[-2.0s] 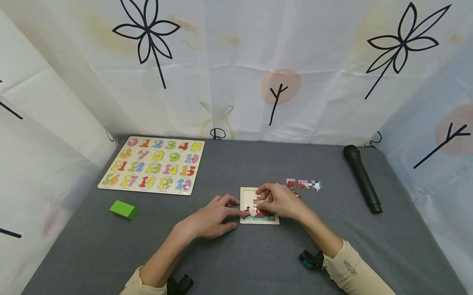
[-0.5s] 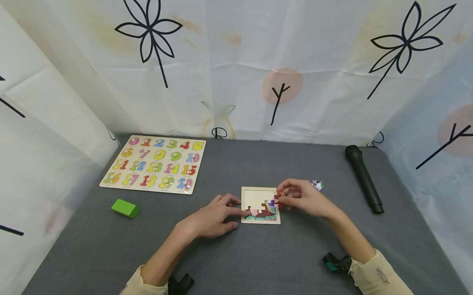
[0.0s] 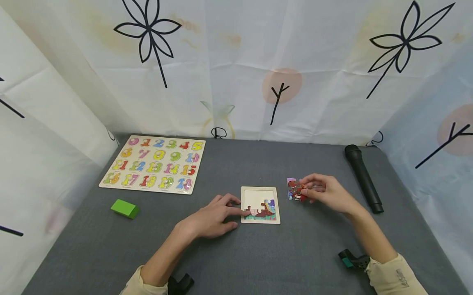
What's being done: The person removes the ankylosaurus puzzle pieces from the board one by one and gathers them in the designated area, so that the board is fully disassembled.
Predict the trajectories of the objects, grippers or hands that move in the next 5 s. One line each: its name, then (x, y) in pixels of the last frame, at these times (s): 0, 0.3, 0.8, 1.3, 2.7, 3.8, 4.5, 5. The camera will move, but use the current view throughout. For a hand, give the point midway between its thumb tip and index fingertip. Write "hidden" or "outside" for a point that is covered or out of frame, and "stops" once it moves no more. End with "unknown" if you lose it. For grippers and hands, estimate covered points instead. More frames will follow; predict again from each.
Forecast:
right hand: (301, 190) (307, 193) (307, 193) (306, 193) (274, 200) (266, 207) (268, 210) (270, 205)

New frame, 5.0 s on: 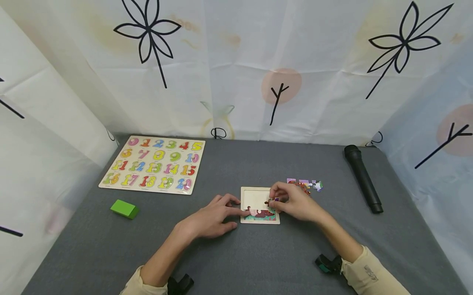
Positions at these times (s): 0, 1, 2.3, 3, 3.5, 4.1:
purple and cream edge puzzle piece: (271, 202) (312, 195) (320, 195) stops
left hand: (242, 221) (241, 221) (242, 221) (243, 220) (251, 233) (256, 242)
right hand: (270, 205) (308, 199) (318, 197) (311, 197) (285, 204) (253, 209)

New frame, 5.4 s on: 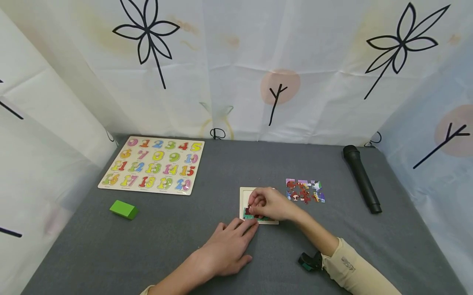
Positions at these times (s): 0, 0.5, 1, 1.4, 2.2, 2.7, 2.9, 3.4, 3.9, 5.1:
red and green corner puzzle piece: (249, 214) (260, 206) (281, 205) (290, 209) stops
right hand: (249, 210) (260, 201) (282, 202) (291, 206) (292, 206) (289, 207) (285, 208) (272, 211) (258, 213) (255, 217)

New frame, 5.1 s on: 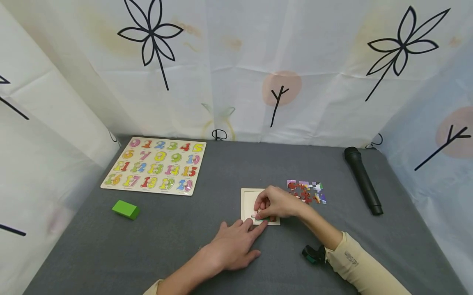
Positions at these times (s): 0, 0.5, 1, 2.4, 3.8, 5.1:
red, pink and green edge puzzle piece: (259, 216) (260, 215) (274, 204) (310, 210) (305, 211) hidden
right hand: (256, 217) (256, 214) (272, 202) (307, 209) (293, 209) (269, 217)

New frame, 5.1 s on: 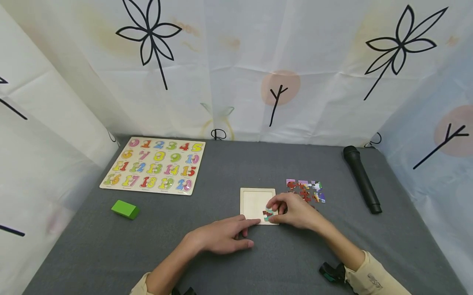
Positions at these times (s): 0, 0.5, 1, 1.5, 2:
teal corner puzzle piece with red tail: (269, 216) (270, 216) (284, 211) (314, 208) (324, 210)
right hand: (269, 216) (271, 213) (285, 210) (308, 206) (325, 207)

